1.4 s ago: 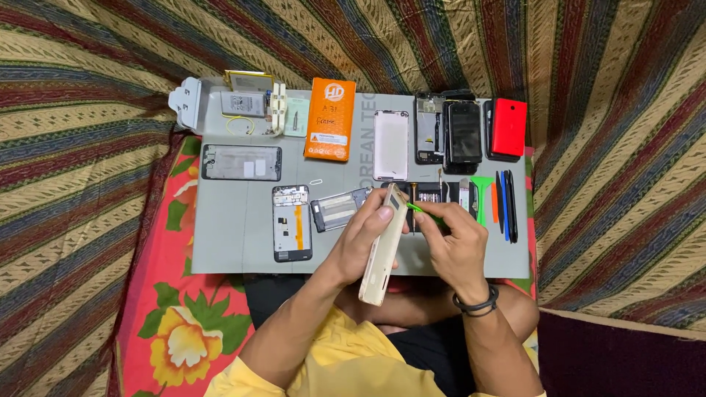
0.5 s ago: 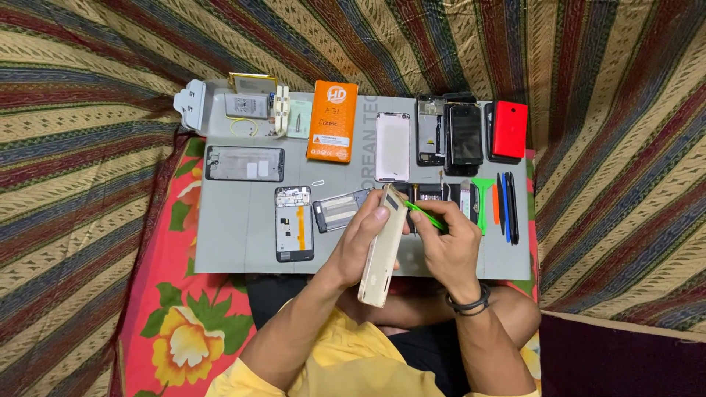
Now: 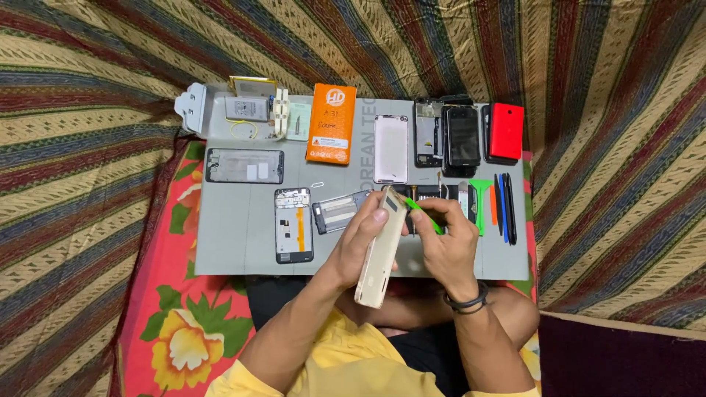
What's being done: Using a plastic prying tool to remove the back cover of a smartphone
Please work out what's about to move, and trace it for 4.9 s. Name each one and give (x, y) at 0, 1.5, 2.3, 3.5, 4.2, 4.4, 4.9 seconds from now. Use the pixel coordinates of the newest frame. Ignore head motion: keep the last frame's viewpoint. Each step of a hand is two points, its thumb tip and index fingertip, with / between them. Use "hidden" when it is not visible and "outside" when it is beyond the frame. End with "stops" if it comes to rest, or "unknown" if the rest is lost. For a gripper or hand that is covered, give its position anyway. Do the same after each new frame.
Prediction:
cream-gold phone back cover: (381, 248) (382, 211) (375, 257) (382, 261) stops
green plastic prying tool: (426, 216) (433, 199) (411, 225) (404, 233) (404, 232) (405, 235) (418, 231)
left hand: (382, 212)/(404, 200) (400, 233)/(371, 170) (400, 263)/(392, 201) (400, 265)/(400, 213) (400, 267)/(404, 221) stops
right hand: (418, 209)/(420, 203) (418, 189)/(419, 198) (410, 230)/(400, 217) (411, 234)/(399, 229) stops

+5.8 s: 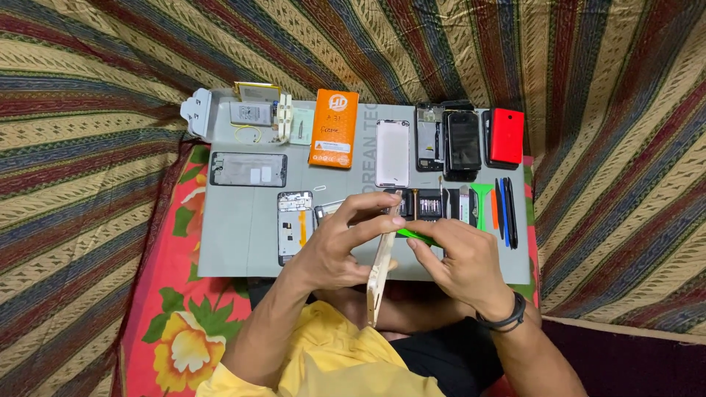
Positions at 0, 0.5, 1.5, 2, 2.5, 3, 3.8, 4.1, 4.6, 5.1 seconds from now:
cream-gold phone back cover: (382, 265) (383, 267) (378, 265) (380, 268) (384, 266) (377, 260) (382, 260) (383, 259) (387, 255) (377, 246)
left hand: (400, 268)/(402, 226) (400, 268)/(405, 228) (400, 269)/(396, 224) (402, 273)/(399, 226) (404, 272)/(401, 226) (400, 265)/(396, 214) (404, 270)/(401, 216) (405, 268)/(401, 217) (407, 265)/(404, 212) (400, 266)/(393, 202)

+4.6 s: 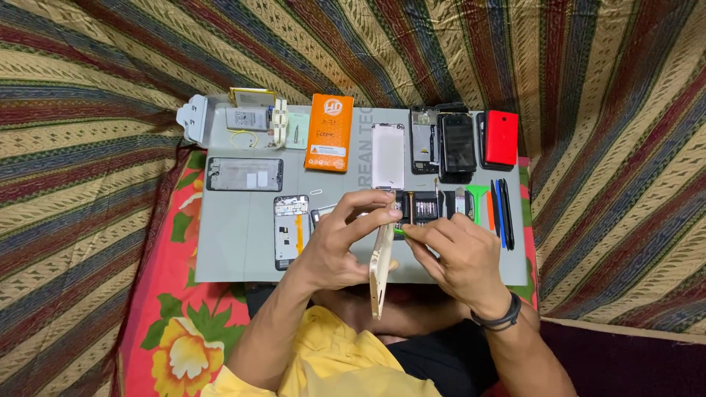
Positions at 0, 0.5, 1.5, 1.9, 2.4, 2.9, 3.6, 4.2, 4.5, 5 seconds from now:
cream-gold phone back cover: (382, 259) (371, 250) (360, 225) (382, 218) (378, 245) stops
green plastic prying tool: (402, 233) (409, 234) (453, 241) (466, 220) (438, 210) (437, 215) (421, 207) (418, 207) stops
left hand: (402, 269)/(398, 216) (394, 270)/(387, 206) (381, 269)/(374, 191) (385, 282)/(377, 183) (377, 248)/(402, 210) (378, 237)/(396, 202) (380, 238)/(397, 201) (388, 244)/(399, 202) stops
right hand: (414, 234)/(407, 231) (413, 235)/(405, 231) (428, 234)/(424, 227) (439, 211)/(440, 217) (414, 202)/(412, 197) (429, 211)/(424, 199) (426, 209)/(418, 201) (424, 211)/(420, 206) (420, 212)/(415, 206) (418, 213)/(416, 210)

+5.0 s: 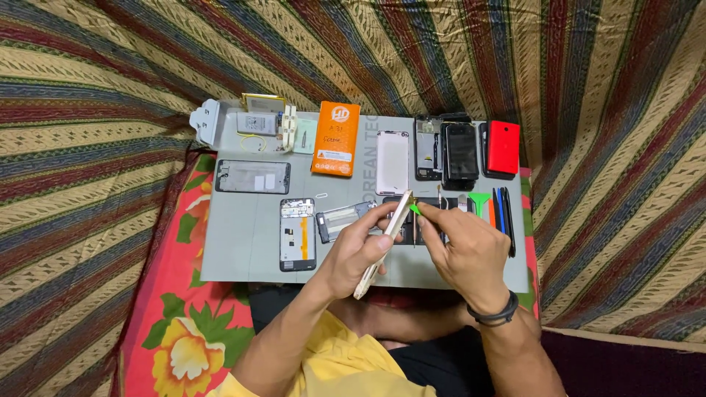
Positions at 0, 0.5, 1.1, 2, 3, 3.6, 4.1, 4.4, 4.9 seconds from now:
cream-gold phone back cover: (384, 245) (386, 243) (379, 240) (386, 233) (384, 222) (377, 219) (376, 211) stops
green plastic prying tool: (417, 211) (419, 210) (414, 207) (404, 236) (384, 259) (380, 261) (382, 252) (382, 252) (384, 245)
left hand: (390, 240)/(400, 204) (392, 237)/(402, 204) (384, 232)/(397, 203) (389, 229)/(403, 198) (382, 217)/(394, 180) (373, 217)/(386, 173) (369, 211)/(383, 171) stops
right hand: (422, 215)/(420, 212) (425, 216)/(424, 213) (420, 212)/(417, 210) (406, 240)/(406, 237) (390, 264)/(393, 262) (386, 266)/(384, 262) (386, 256)/(389, 253) (387, 258)/(387, 255) (392, 252)/(392, 248)

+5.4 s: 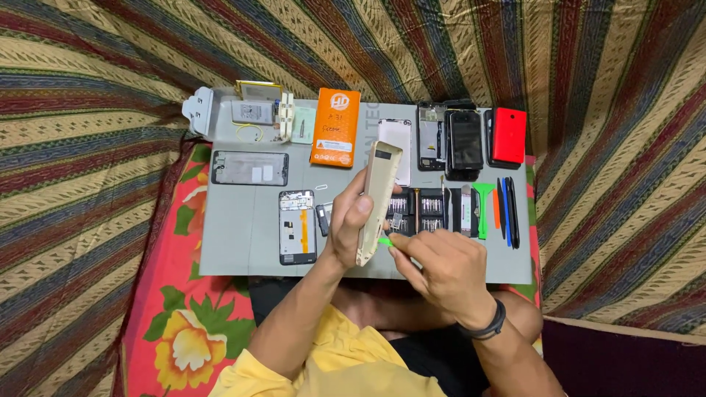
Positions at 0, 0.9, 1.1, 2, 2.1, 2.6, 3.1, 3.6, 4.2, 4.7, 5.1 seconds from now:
cream-gold phone back cover: (378, 202) (372, 202) (375, 204) (378, 183) (378, 183) (379, 184) (377, 186) (375, 189) stops
green plastic prying tool: (386, 241) (380, 240) (381, 243) (389, 216) (389, 216) (404, 223) (403, 223) (403, 222) (390, 214) (392, 218) (400, 225)
left hand: (369, 202)/(386, 163) (361, 209)/(389, 172) (365, 212)/(394, 173) (367, 200)/(392, 154) (366, 201)/(391, 155) (368, 204)/(394, 160) (366, 208)/(391, 162) (363, 215)/(382, 155) (364, 216)/(381, 153) (363, 222)/(383, 155) (366, 226)/(383, 160)
right hand: (395, 250)/(394, 246) (387, 246)/(385, 243) (389, 247)/(387, 244) (390, 219)/(391, 217) (391, 219)/(391, 219) (396, 218)/(391, 220) (396, 220)/(391, 220) (395, 215)/(391, 219) (395, 218)/(396, 214) (396, 224)/(398, 221) (394, 222)/(389, 221)

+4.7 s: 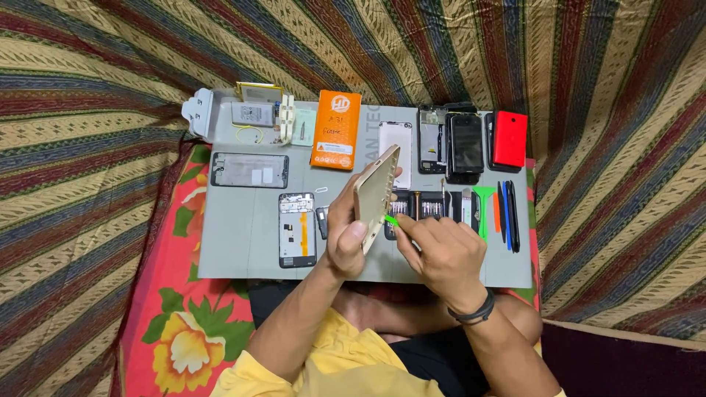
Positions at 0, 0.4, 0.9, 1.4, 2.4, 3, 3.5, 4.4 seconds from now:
cream-gold phone back cover: (375, 197) (377, 198) (364, 212) (351, 247) (354, 240) stops
green plastic prying tool: (394, 222) (402, 228) (411, 237) (397, 261) (391, 262) (388, 255) (381, 249) (376, 253)
left hand: (365, 226)/(385, 159) (368, 230)/(385, 163) (351, 254)/(369, 175) (334, 290)/(364, 203) (341, 280)/(361, 199) (340, 281)/(361, 198) (341, 277)/(363, 192) (335, 277)/(359, 195)
right hand: (398, 227)/(399, 224) (396, 225)/(390, 225) (402, 232)/(393, 227) (389, 261)/(386, 253) (383, 261)/(379, 256) (386, 257)/(384, 252) (384, 252)/(385, 245) (382, 255)/(382, 251)

